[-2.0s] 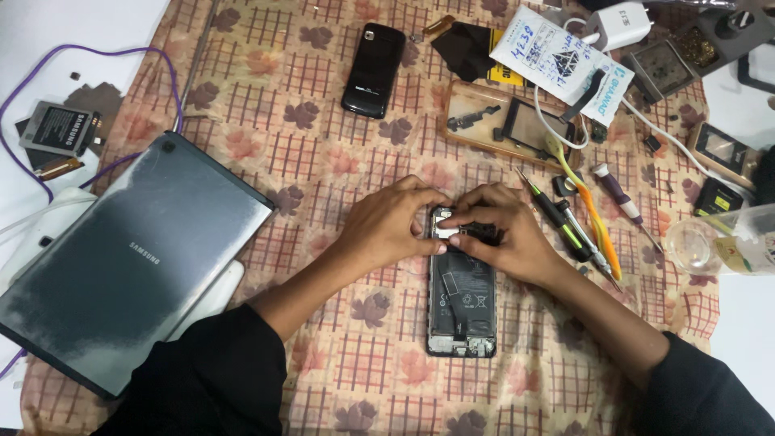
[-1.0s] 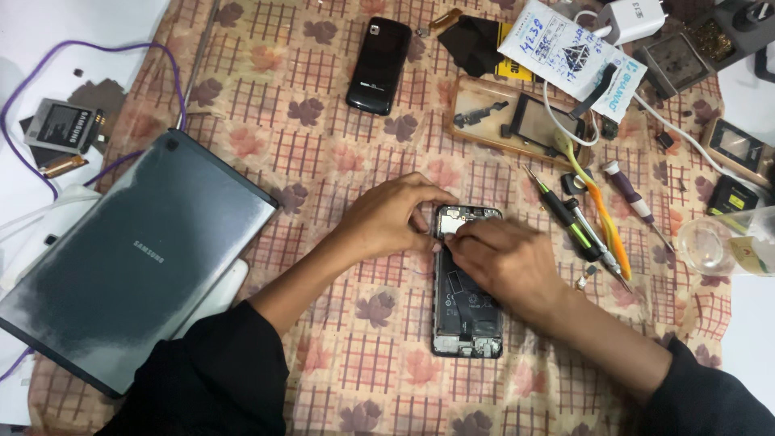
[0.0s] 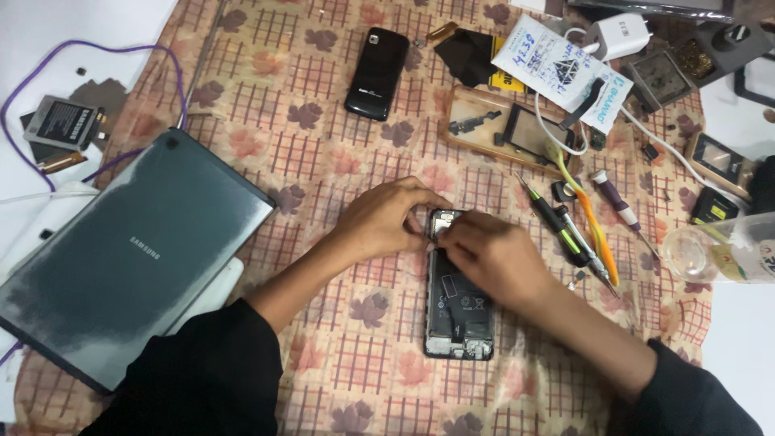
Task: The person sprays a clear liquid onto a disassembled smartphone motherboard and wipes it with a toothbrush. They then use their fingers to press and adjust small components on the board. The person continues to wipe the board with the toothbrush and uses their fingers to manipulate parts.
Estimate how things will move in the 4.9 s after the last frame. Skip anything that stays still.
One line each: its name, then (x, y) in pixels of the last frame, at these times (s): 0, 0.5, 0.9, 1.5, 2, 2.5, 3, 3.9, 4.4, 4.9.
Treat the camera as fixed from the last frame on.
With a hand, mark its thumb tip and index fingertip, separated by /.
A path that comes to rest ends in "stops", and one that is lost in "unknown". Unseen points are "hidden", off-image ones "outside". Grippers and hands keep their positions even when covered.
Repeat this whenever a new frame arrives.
yellow-green and orange toothbrush: (585, 203) (585, 203) (585, 203) (585, 203) (585, 203) (585, 203) (594, 209) (517, 248) (506, 250) (532, 246)
black phone flex ribbon cable: (449, 287) (449, 284) (450, 283) (450, 282) (448, 282) (443, 282) (449, 286) (455, 297) stops
left hand: (420, 251)/(444, 208) (432, 237)/(446, 207) (433, 234)/(445, 207) (433, 246)/(441, 203) (434, 249)/(436, 199) (439, 250)/(437, 198) (436, 232)/(440, 204) (445, 274)/(453, 204) stops
right hand: (452, 243)/(451, 239) (455, 244)/(456, 228) (454, 243)/(454, 234) (449, 240)/(457, 240) (451, 241)/(454, 235) (451, 242)/(451, 234) (596, 202)/(597, 196) (548, 267)/(530, 267) (540, 265)/(506, 236) (553, 264)/(520, 235)

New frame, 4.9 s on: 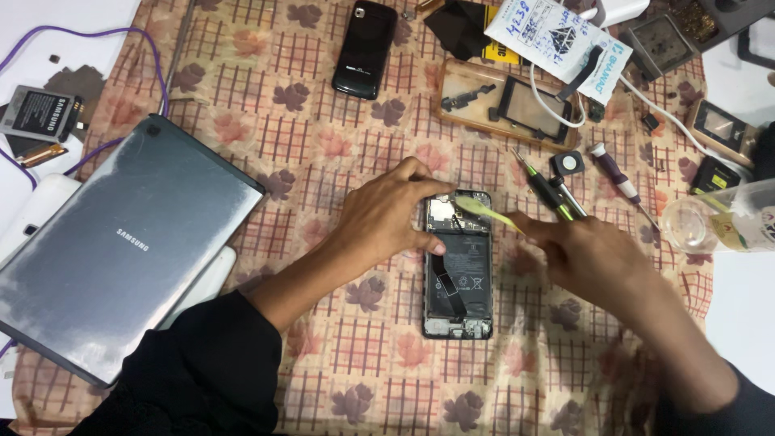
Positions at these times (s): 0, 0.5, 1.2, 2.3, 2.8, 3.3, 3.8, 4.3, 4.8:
yellow-green and orange toothbrush: (522, 228) (534, 227) (529, 228) (529, 239) (499, 234) (515, 228) (523, 233) (532, 224) (535, 222)
black phone flex ribbon cable: (447, 283) (444, 270) (436, 274) stops
left hand: (434, 256)/(447, 192) (446, 229)/(443, 191) (435, 255)/(452, 200) (429, 276)/(455, 198) stops
right hand: (543, 245)/(509, 218) (546, 250)/(521, 230) (546, 250)/(522, 221) (549, 258)/(514, 243) (524, 250)/(490, 228) (535, 243)/(491, 224) (549, 247)/(518, 225) (561, 245)/(532, 228) (557, 243)/(532, 224)

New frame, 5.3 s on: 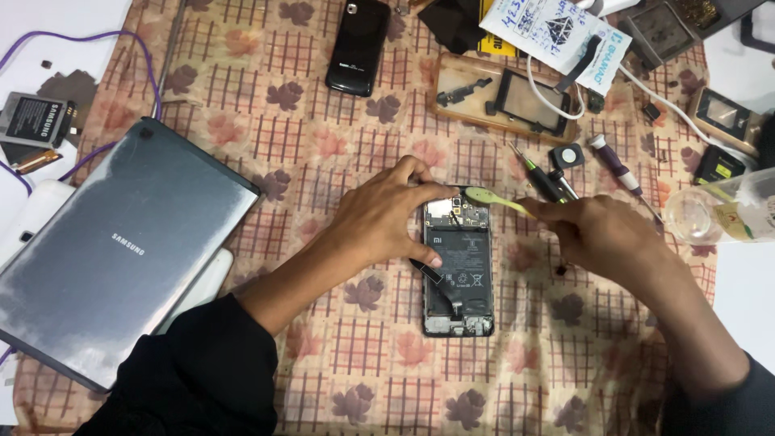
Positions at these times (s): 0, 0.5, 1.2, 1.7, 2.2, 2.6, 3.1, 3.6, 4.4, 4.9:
yellow-green and orange toothbrush: (536, 214) (539, 218) (527, 226) (513, 228) (497, 217) (489, 233) (511, 208) (527, 209) (527, 228) (529, 220)
left hand: (429, 274)/(450, 197) (430, 275)/(450, 197) (427, 270)/(443, 192) (430, 262)/(428, 183) (429, 266)/(428, 177) (428, 267)/(426, 179) (429, 260)/(419, 149) (431, 262)/(433, 199) stops
right hand: (556, 240)/(530, 222) (556, 242)/(526, 222) (551, 242)/(519, 228) (525, 239)/(498, 211) (516, 236)/(492, 210) (518, 239)/(482, 220) (537, 232)/(511, 207) (537, 228)/(506, 206) (553, 241)/(524, 218) (543, 241)/(523, 214)

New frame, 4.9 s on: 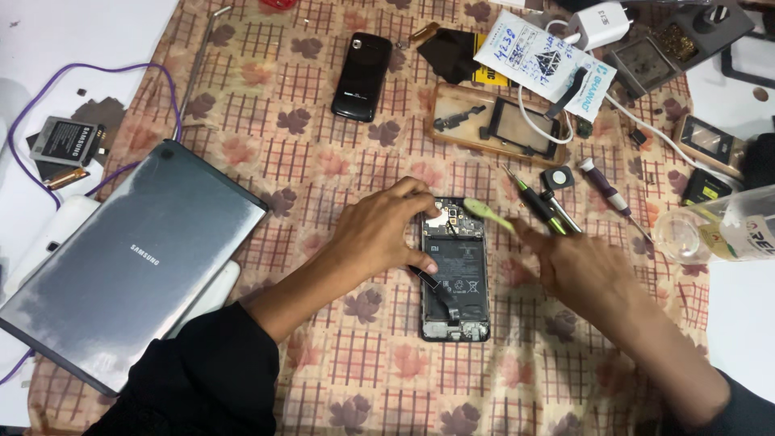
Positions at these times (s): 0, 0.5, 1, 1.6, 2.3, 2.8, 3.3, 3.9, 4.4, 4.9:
yellow-green and orange toothbrush: (524, 235) (542, 240) (518, 243) (518, 239) (517, 243) (526, 231) (535, 221) (531, 232) (531, 223) (529, 222)
right hand: (538, 256)/(518, 230) (560, 261)/(530, 246) (522, 260)/(497, 238) (541, 254)/(502, 237) (542, 252)/(510, 234) (546, 253)/(521, 232) (553, 242)/(530, 231) (556, 246)/(526, 230) (554, 245)/(528, 231) (549, 243)/(522, 229)

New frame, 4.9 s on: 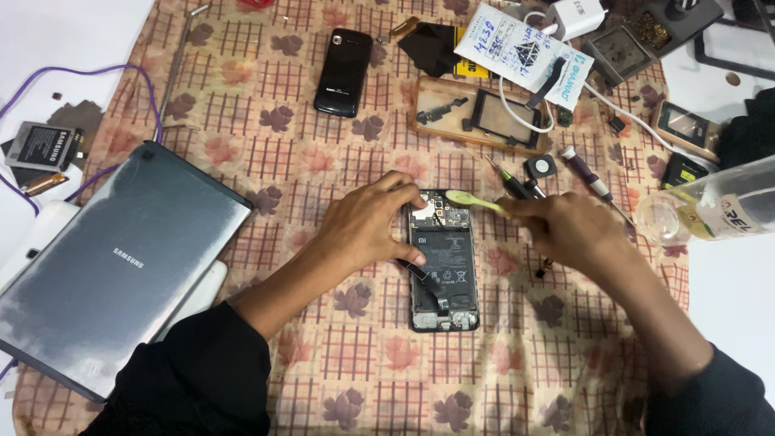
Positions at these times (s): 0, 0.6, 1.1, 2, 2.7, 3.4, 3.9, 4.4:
yellow-green and orange toothbrush: (516, 214) (483, 236) (575, 175) (569, 196) stops
left hand: (416, 270)/(418, 210) (416, 272)/(419, 208) (417, 271)/(419, 208) (393, 216)/(416, 212) (410, 223)/(413, 213) stops
right hand: (537, 234)/(510, 222) (507, 245)/(473, 228) (592, 185)/(568, 166) (425, 256)/(407, 236) (432, 265)/(427, 251) (434, 264)/(428, 242) (434, 264)/(428, 242) (432, 253)/(426, 230)

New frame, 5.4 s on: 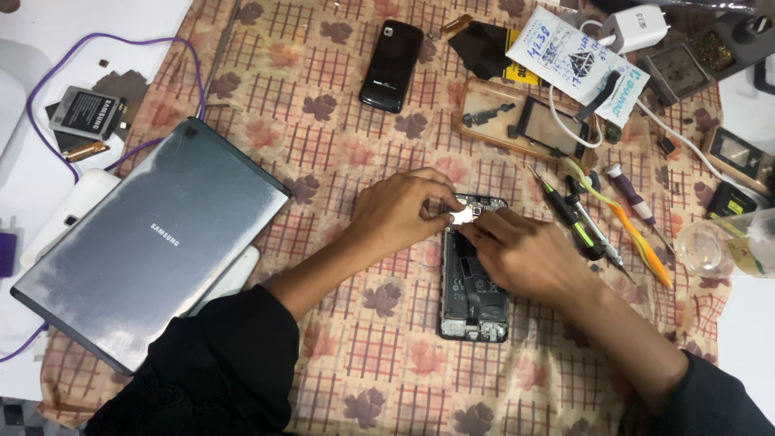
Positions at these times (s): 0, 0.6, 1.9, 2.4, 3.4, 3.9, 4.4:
right hand: (485, 235)/(466, 223) (480, 247)/(464, 228) (468, 227)/(467, 210) (467, 226)/(468, 211) (468, 223)/(468, 213) (464, 233)/(469, 222) (469, 228)/(468, 220)

